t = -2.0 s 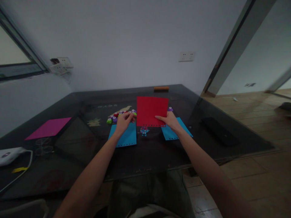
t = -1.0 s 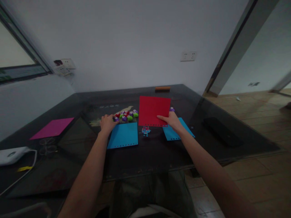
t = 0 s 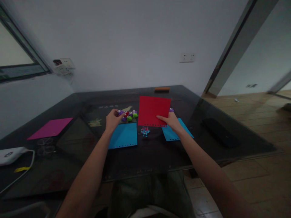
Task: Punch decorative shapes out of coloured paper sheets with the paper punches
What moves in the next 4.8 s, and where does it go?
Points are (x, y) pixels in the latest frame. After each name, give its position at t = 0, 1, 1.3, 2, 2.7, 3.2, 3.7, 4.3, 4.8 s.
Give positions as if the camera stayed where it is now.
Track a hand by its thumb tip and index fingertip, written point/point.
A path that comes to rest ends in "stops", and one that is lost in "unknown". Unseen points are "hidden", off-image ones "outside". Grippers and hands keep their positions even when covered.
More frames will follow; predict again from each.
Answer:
red paper sheet: (154, 111) (155, 110) (156, 109) (158, 107) (160, 104) (159, 105) (158, 106) (157, 109) (155, 110)
purple paper punch: (121, 113) (135, 114) (136, 115) (138, 116) (146, 121) stops
left hand: (124, 114)/(120, 112) (138, 117)/(139, 113) (139, 117)/(139, 114) (141, 119)/(140, 115) (148, 125)/(147, 120) (147, 124)/(147, 118) stops
right hand: (158, 116)/(157, 113) (158, 115)/(158, 112) (159, 114)/(159, 111) (161, 113)/(161, 109) (162, 111)/(163, 108) (161, 112)/(161, 108) (160, 112)/(161, 108) (159, 113)/(159, 110) (158, 115)/(158, 111)

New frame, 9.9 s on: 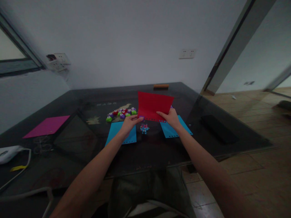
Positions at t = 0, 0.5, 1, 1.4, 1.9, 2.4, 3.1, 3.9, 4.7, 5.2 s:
red paper sheet: (155, 107) (155, 106) (156, 105) (158, 107) (157, 111) (158, 110) (162, 106) (187, 102) (190, 103) (190, 103)
purple paper punch: (141, 118) (141, 118) (143, 119) (144, 120) (145, 123) (145, 123) (143, 123) (144, 116) (161, 106) (161, 107)
left hand: (143, 118)/(145, 117) (143, 118)/(145, 116) (145, 119)/(146, 116) (147, 120)/(147, 117) (147, 123)/(148, 122) (147, 124)/(147, 119) (144, 127)/(146, 119) (144, 118)/(144, 112) (163, 108)/(163, 108) (162, 110)/(162, 109)
right hand: (157, 112)/(157, 109) (158, 112)/(157, 109) (159, 111)/(159, 108) (160, 111)/(160, 108) (159, 111)/(160, 107) (160, 110)/(161, 107) (165, 106)/(166, 103) (190, 103)/(193, 100) (195, 104)/(197, 101) (196, 104)/(197, 101)

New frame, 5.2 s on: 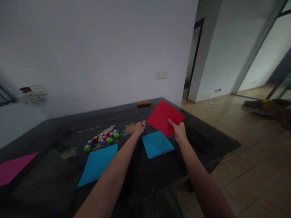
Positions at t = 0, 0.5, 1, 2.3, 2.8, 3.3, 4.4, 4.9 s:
red paper sheet: (165, 119) (165, 120) (152, 133) (156, 140) (157, 140) (157, 141) (158, 142) (158, 143)
left hand: (145, 127)/(146, 126) (144, 125)/(142, 121) (142, 137)/(142, 137) (143, 144)/(145, 139) (147, 148)/(148, 141) (148, 151)/(149, 142) stops
right hand: (169, 119)/(171, 116) (168, 120)/(170, 117) (156, 131)/(156, 129) (162, 131)/(162, 130) (162, 132)/(161, 131) (161, 133)/(161, 132) (165, 135)/(164, 133) (165, 135)/(164, 132)

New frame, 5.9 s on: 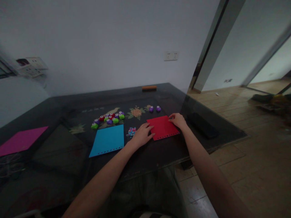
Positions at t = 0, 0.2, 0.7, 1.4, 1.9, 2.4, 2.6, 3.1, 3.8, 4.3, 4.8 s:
blue paper sheet: (108, 139) (108, 139) (108, 139) (108, 139) (108, 139) (108, 139) (108, 139) (108, 139) (108, 138) (107, 136) (113, 124)
left hand: (154, 134)/(154, 127) (154, 134)/(154, 127) (140, 121)/(143, 118) (98, 126)/(101, 125) (105, 137)/(106, 127) (106, 138)/(106, 127) (106, 138)/(106, 128) (106, 138)/(106, 128) (106, 138)/(105, 126) (104, 131)/(101, 120) (104, 126)/(108, 124)
right hand: (170, 120)/(170, 118) (169, 120)/(170, 118) (169, 116)/(171, 116) (129, 115)/(130, 117) (116, 135)/(119, 125) (117, 135)/(119, 124) (116, 135)/(118, 124) (116, 135)/(118, 126) (118, 128)/(120, 127) (117, 125)/(120, 127) (124, 113)/(127, 115)

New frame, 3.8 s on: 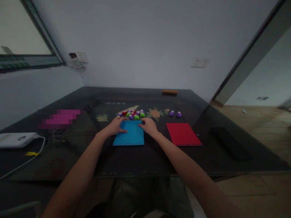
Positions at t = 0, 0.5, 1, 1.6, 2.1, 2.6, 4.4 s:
blue paper sheet: (130, 132) (130, 130) (139, 120) (140, 118) (139, 115) stops
left hand: (127, 131)/(127, 121) (127, 125)/(125, 114) (130, 120)/(131, 119) (132, 123)/(129, 128) (132, 122)/(129, 127) (134, 125)/(131, 129) (134, 127)/(130, 131)
right hand: (139, 125)/(141, 124) (139, 122)/(141, 124) (149, 112)/(150, 114) (150, 110)/(150, 113) unknown

